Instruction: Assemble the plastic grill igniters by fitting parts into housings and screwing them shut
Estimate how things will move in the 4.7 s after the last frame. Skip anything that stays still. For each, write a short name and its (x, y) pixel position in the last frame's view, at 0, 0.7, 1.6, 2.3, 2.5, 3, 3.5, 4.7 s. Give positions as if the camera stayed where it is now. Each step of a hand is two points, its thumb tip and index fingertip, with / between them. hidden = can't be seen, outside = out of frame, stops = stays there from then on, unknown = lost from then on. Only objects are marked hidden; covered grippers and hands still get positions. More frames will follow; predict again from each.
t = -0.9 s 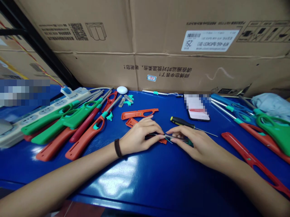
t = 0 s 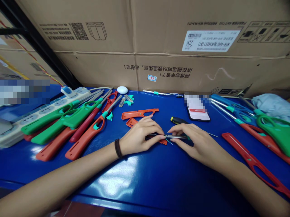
red igniter housing half: (148, 135) (148, 136) (149, 137) (151, 134) (152, 135) (162, 131) (161, 132) (151, 137)
metal igniter tube with green fitting and wires: (175, 137) (175, 137) (174, 138) (177, 137) (178, 136) (181, 136) (179, 135) (176, 137)
left hand: (164, 138)/(165, 138) (164, 138)/(166, 138) (165, 142)/(166, 136) (159, 141)/(163, 135) (160, 141)/(163, 135) (159, 133)/(164, 131) (159, 136)/(165, 133) (162, 144)/(167, 132)

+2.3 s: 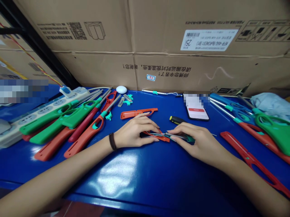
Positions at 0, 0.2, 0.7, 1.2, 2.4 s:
red igniter housing half: (150, 133) (151, 134) (161, 130) (160, 131) (150, 136)
left hand: (158, 140)/(162, 134) (159, 140)/(162, 134) (158, 132)/(163, 131) (158, 135)/(163, 133) (160, 144)/(165, 131)

